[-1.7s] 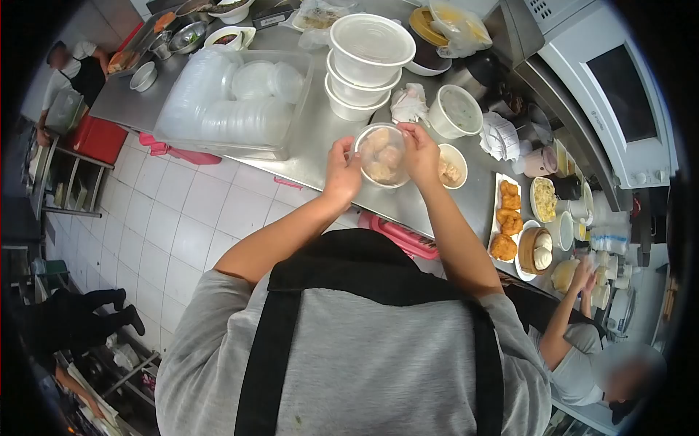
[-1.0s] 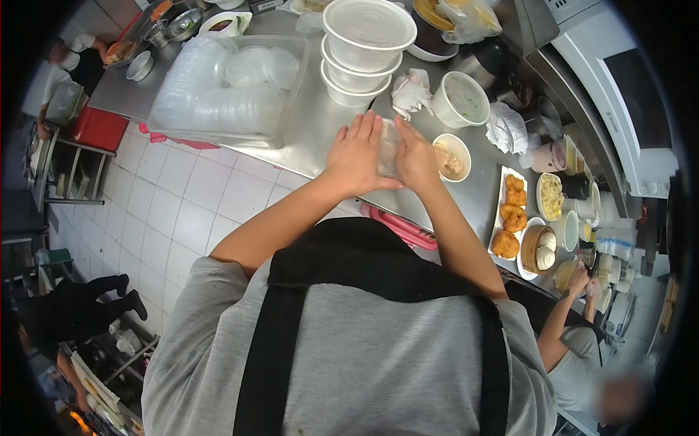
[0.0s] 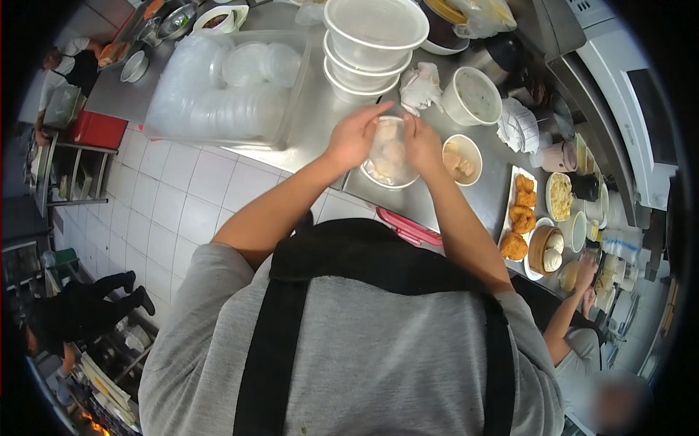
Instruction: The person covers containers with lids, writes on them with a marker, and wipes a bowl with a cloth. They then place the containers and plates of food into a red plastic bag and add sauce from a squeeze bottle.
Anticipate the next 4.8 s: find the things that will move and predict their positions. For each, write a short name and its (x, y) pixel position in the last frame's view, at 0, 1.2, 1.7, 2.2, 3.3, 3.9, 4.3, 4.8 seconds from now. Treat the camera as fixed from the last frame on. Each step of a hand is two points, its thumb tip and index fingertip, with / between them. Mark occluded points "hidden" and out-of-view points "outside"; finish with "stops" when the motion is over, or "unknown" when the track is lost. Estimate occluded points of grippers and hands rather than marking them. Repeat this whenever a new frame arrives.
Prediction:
white paper bowl of dumplings: (390, 155) (381, 154) (387, 164) (386, 167) (414, 149) (415, 145) (417, 151) (407, 165)
medium clear plastic lid: (390, 150) (381, 150) (386, 161) (386, 164) (432, 126) (438, 115) (438, 118) (410, 163)
left hand: (378, 115)/(387, 106) (355, 132)/(360, 116) (372, 133)/(374, 126) (378, 132)/(378, 127) (390, 167)/(392, 122) (427, 208)/(377, 116) (427, 212)/(378, 116) (375, 136)/(395, 140)
right hand: (407, 116)/(406, 124) (382, 144)/(388, 114) (399, 133)/(393, 124) (398, 138)/(394, 128) (450, 168)/(462, 153) (462, 155)/(470, 129) (466, 173)/(472, 149) (433, 136)/(429, 129)

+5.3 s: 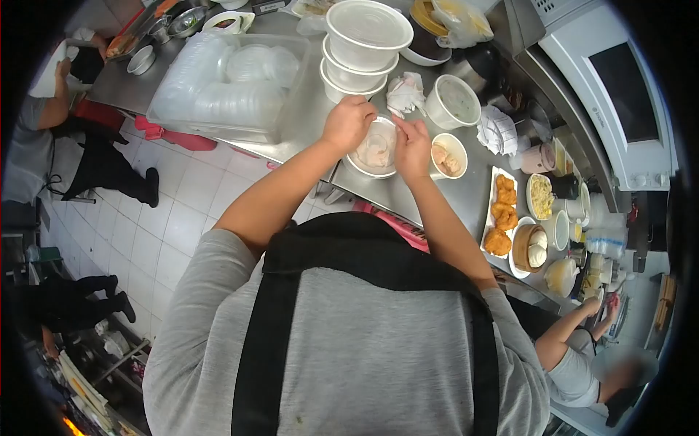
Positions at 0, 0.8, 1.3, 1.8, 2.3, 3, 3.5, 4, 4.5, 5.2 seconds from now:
medium clear plastic lid: (375, 146) (375, 155) (379, 149) (371, 155) (366, 151) (311, 125) (314, 118) stops
left hand: (374, 117)/(375, 112) (379, 129)/(376, 122) (371, 127)/(367, 120) (371, 134)/(369, 128) (384, 133)/(390, 129) (368, 112)/(374, 100) (383, 120)/(388, 117) (391, 120)/(393, 116) (380, 120)/(384, 116) (378, 121)/(385, 115)
right hand: (399, 128)/(395, 119) (394, 134)/(391, 129) (395, 138)/(397, 133) (385, 133)/(393, 127) (392, 137)/(390, 135) (401, 123)/(400, 117) (405, 130)/(397, 122) (402, 126)/(400, 122) (405, 129)/(400, 123) (400, 126)/(395, 121)

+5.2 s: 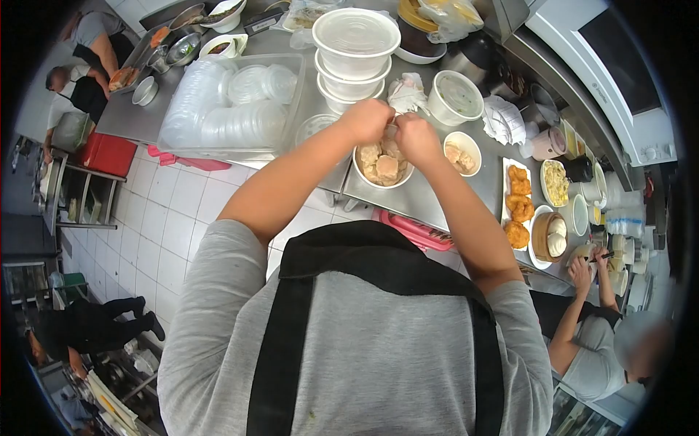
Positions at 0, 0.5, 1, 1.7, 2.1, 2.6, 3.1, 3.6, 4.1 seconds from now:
white paper bowl of dumplings: (383, 160) (390, 144) (392, 142) (395, 145) (396, 146) (392, 150) (388, 154) (391, 160) (394, 160)
medium clear plastic lid: (317, 132) (329, 151) (344, 171) (395, 140) (396, 140) (392, 146) (388, 149) (391, 156) (394, 156)
left hand: (380, 127)/(386, 121) (354, 129)/(364, 110) (326, 213)/(338, 205) (380, 116)/(386, 111) (380, 117)/(391, 111) (372, 124)/(382, 117) (367, 133)/(374, 125) (386, 155)/(395, 128) (395, 188)/(399, 126)
right hand: (402, 129)/(397, 125) (414, 124)/(414, 119) (371, 171)/(371, 156) (409, 116)/(408, 111) (416, 124)/(408, 115) (412, 129)/(403, 120) (409, 131)/(401, 124) stops

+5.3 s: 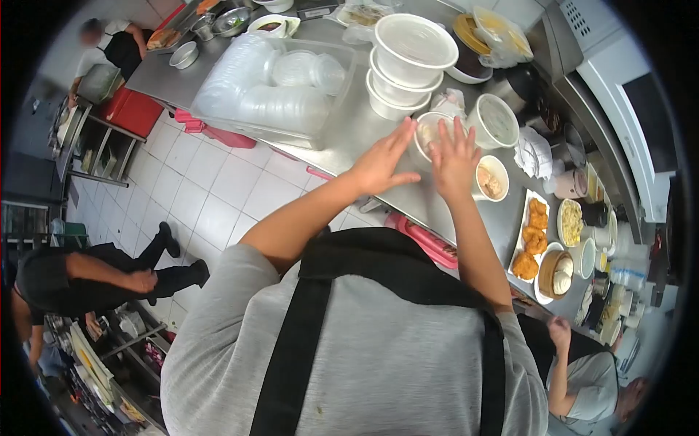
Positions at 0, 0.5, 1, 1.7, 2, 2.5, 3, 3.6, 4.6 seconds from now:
white paper bowl of dumplings: (433, 138) (447, 133) stops
medium clear plastic lid: (434, 135) (448, 130) stops
small white paper cup of food: (490, 179) (490, 179) (490, 179) (490, 179) (487, 195) (483, 198) (483, 204) (493, 205) (473, 199)
small clear plastic lid: hidden hidden (306, 112) (487, 178) (486, 191) (483, 194) (482, 201) (486, 191) (473, 196)
left hand: (416, 177)/(413, 122) (275, 147)/(269, 124) (304, 126)/(308, 111) (462, 172)/(484, 130) (492, 208)/(503, 166) (489, 215)/(498, 171) (483, 223)/(502, 175) (493, 236)/(526, 181) (479, 226)/(487, 177)
right hand: (433, 146)/(442, 123) (326, 92)/(321, 91) (303, 113)/(315, 113) (509, 169)/(505, 166) (502, 180)/(500, 179) (499, 177)/(492, 183) (496, 198)/(493, 196) (504, 229)/(520, 190) (495, 192)/(482, 180)

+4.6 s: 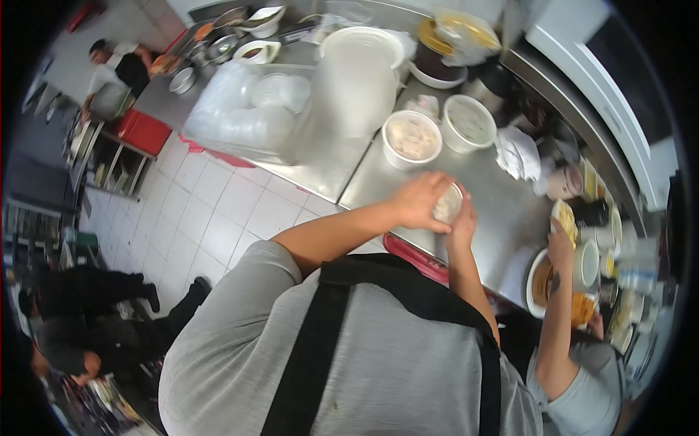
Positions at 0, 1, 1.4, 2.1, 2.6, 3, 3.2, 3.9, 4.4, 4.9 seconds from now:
small white paper cup of food: (448, 205) (462, 167) stops
small clear plastic lid: (448, 202) (465, 163) stops
clear plastic bin of lids: (251, 111) (247, 126) (173, 135) (537, 375) hidden hidden hidden hidden hidden hidden
left hand: (446, 231)/(452, 179) (232, 171)/(229, 162) (127, 187)/(150, 174) outside/(451, 426) outside/(626, 337) (618, 307)/(613, 197) (630, 340)/(632, 239) (617, 383)/(620, 298) (593, 325)/(591, 278) (478, 264)/(471, 247)
right hand: (467, 194)/(455, 184) (422, 190)/(451, 166) (215, 250)/(171, 227) outside unknown

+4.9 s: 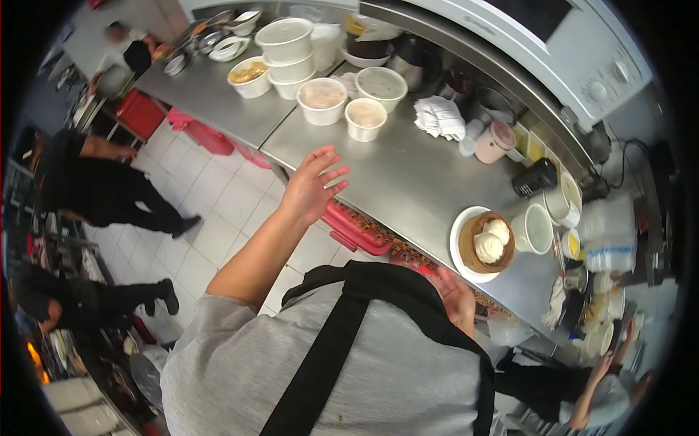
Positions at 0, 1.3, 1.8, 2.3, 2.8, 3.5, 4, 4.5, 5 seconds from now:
white bowl of glazed food with broccoli: (250, 76) (227, 98) (297, 145) (382, 170) (390, 167) (415, 157) stops
left hand: (328, 152)/(333, 148) (209, 103)/(210, 107) (276, 133)/(271, 134) (366, 146)/(372, 141) (372, 132)/(380, 130) (278, 78)/(278, 82) (258, 87)/(260, 87) (233, 93)/(238, 93) (254, 88)/(259, 96)
right hand: (454, 275)/(447, 268) (315, 185)/(314, 183) (322, 146)/(320, 146) (402, 189)/(402, 188) (412, 191)/(414, 186) (335, 58)/(334, 53) (325, 31)/(328, 29) (334, 33)/(335, 39) (337, 144)/(340, 143)

